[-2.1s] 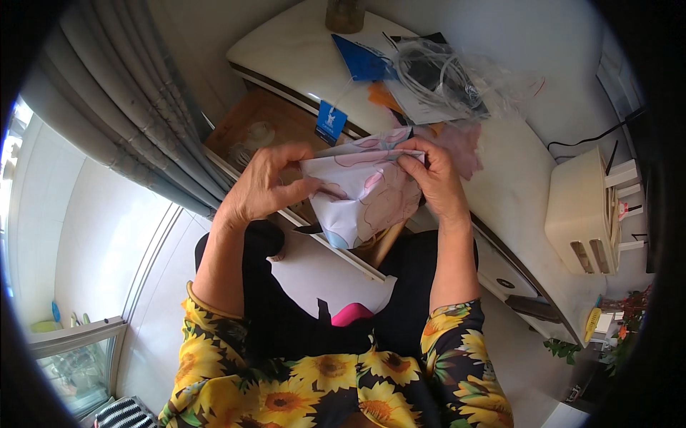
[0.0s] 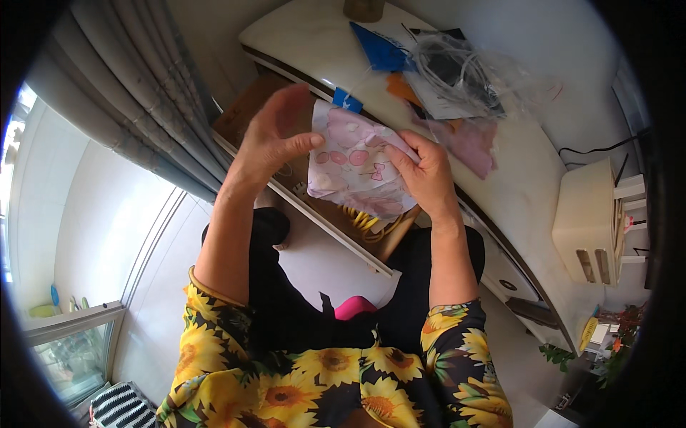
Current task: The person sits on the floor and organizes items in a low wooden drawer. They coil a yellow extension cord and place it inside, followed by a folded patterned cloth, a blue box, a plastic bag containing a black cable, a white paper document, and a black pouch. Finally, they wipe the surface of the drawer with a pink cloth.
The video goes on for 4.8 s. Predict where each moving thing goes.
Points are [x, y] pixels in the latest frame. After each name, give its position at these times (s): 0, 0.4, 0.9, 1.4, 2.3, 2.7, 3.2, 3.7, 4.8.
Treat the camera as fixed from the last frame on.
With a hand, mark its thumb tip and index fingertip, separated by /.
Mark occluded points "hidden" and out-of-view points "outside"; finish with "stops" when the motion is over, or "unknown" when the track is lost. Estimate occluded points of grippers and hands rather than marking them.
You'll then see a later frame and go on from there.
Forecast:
pink patterned cloth: [359, 166] [369, 168] [356, 161] [355, 156] [351, 132] [355, 139] [361, 140] [364, 131] [350, 186]
left hand: [327, 136]/[306, 92] [346, 151]/[345, 119] [322, 114]/[326, 118] [322, 121]/[313, 88] [311, 114]/[288, 66] [325, 129]/[329, 95] [332, 165]/[336, 103] [326, 151]/[331, 111] [343, 170]/[342, 158]
right hand: [388, 151]/[388, 142] [397, 152]/[396, 145] [402, 155]/[395, 148] [407, 149]/[401, 129] [403, 163]/[444, 98] [380, 165]/[382, 129] [398, 158]/[400, 129] [401, 149]/[407, 121] [379, 161]/[381, 151]

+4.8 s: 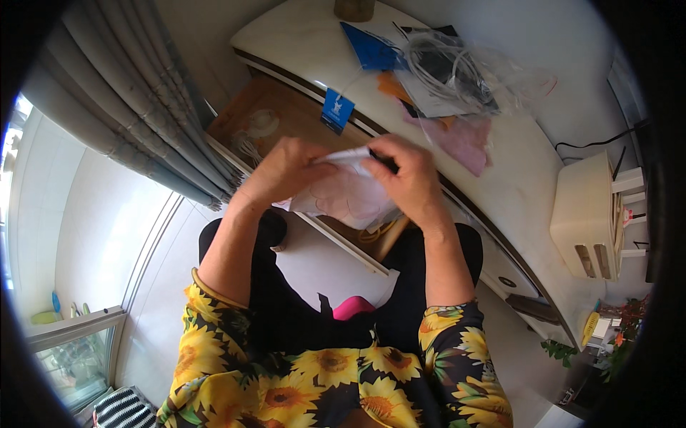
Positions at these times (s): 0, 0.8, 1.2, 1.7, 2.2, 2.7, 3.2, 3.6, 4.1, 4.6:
pink patterned cloth: [341, 187] [343, 138] [348, 164] [344, 186] [342, 174] [320, 169] [299, 158] [307, 151] [319, 155] [306, 162]
left hand: [334, 171]/[333, 159] [323, 132]/[326, 128] [328, 144]/[337, 138] [312, 151]/[322, 149] [334, 148]/[339, 138] [296, 158]/[310, 149] [297, 163]/[305, 154] [301, 177]/[306, 171] [318, 154]/[320, 152] [323, 105]/[326, 99]
right hand: [369, 161]/[371, 151] [366, 157]/[367, 136] [377, 153]/[368, 147] [396, 166]/[381, 173] [377, 164]/[375, 149] [349, 176]/[347, 168] [310, 157]/[305, 152] [311, 189]/[311, 183] [336, 146]/[328, 139] [368, 74]/[372, 65]

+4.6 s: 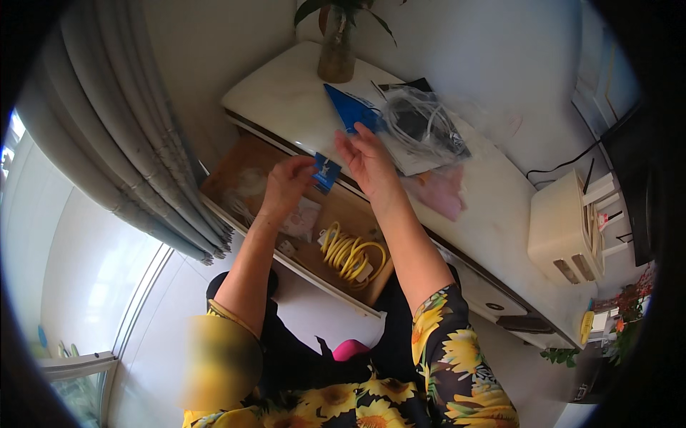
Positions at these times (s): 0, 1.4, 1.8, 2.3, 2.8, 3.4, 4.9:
blue and white booklet: [352, 110] [312, 162] [324, 177] [331, 177] [324, 186] [289, 209] [334, 229]
left hand: [311, 168]/[313, 161] [288, 175]/[300, 162] [298, 182]/[315, 172] [309, 185]/[310, 178] [300, 195]/[300, 192] [270, 209]/[265, 201] [326, 200]/[330, 196]
right hand: [352, 137]/[354, 125] [356, 202]/[351, 181] [363, 212]/[343, 186] [349, 208]/[342, 191] [335, 213]/[327, 201] [308, 231]/[304, 221] [339, 217]/[333, 212]

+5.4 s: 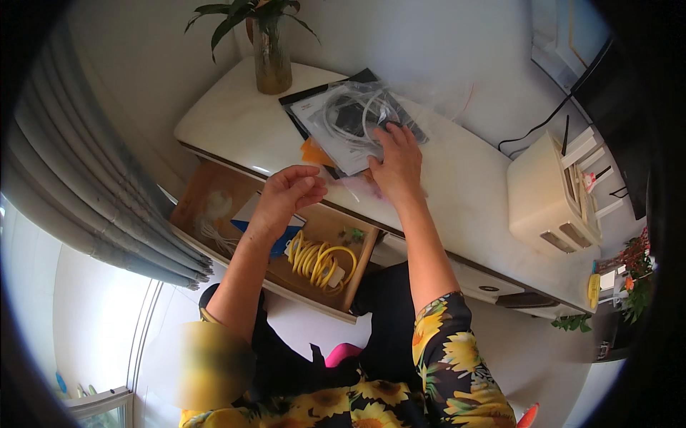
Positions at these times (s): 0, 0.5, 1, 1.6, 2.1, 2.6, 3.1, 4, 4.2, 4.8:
clear plastic bag of cables: [362, 116] [348, 137] [336, 157] [334, 166] [326, 157] [321, 179] [272, 206] [246, 227] [239, 219] [252, 228]
left hand: [310, 178]/[316, 171] [295, 161]/[305, 162] [298, 176]/[296, 162] [292, 179]/[291, 165] [283, 192]/[277, 159] [275, 228]/[282, 188] [226, 235]/[226, 188] [208, 198]/[212, 194] [203, 196]/[205, 195] [209, 208]/[212, 203]
right hand: [378, 151]/[379, 132] [365, 179]/[361, 168] [387, 186]/[395, 171] [373, 184]/[410, 144] [366, 184]/[387, 158] [370, 184]/[368, 159] [307, 218]/[303, 207] [300, 251]/[304, 210] [285, 265]/[278, 225] [319, 223]/[326, 219]

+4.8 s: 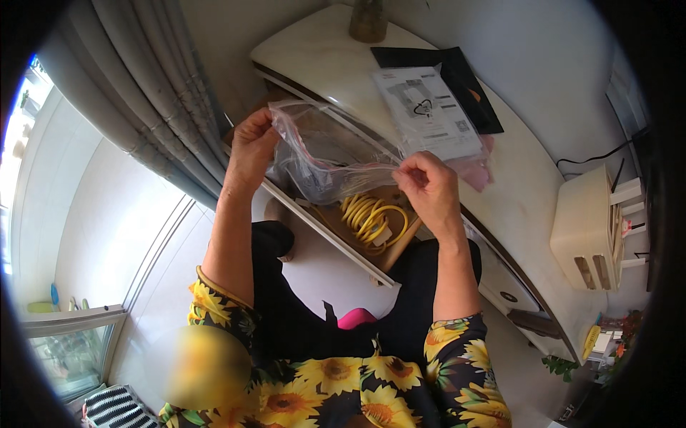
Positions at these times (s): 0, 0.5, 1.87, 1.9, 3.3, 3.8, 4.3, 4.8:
clear plastic bag of cables: [327, 158] [331, 160] [322, 164] [323, 164] [343, 185] [345, 185] stops
left hand: [282, 129]/[288, 124] [285, 126]/[291, 117] [246, 108]/[250, 107] [245, 108]/[249, 108] [350, 162]/[352, 155] [354, 163]/[357, 156] [354, 165]/[356, 159] [349, 162]/[348, 159]
right hand: [397, 173]/[405, 171] [400, 174]/[406, 171] [396, 187]/[398, 184] [396, 187]/[399, 183] [370, 171]/[371, 167] [368, 171]/[372, 165] [369, 171]/[373, 165] [360, 171]/[367, 164]

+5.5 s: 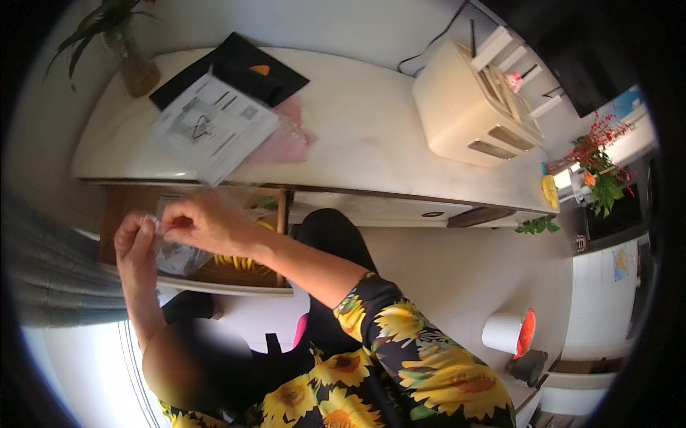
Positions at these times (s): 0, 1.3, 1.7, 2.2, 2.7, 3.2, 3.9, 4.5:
clear plastic bag of cables: [180, 244] [171, 245] stops
left hand: [147, 222]/[153, 227] [163, 223]/[163, 217] [169, 231]/[156, 221] [149, 219]/[153, 220] [146, 213]/[159, 217] [154, 214]/[163, 216] [162, 225]/[157, 218] [164, 221]/[159, 214]
right hand: [170, 236]/[172, 230] [191, 228]/[192, 222] [185, 234]/[184, 224] [184, 236]/[187, 227] [182, 230]/[184, 224] [180, 228]/[182, 222] stops

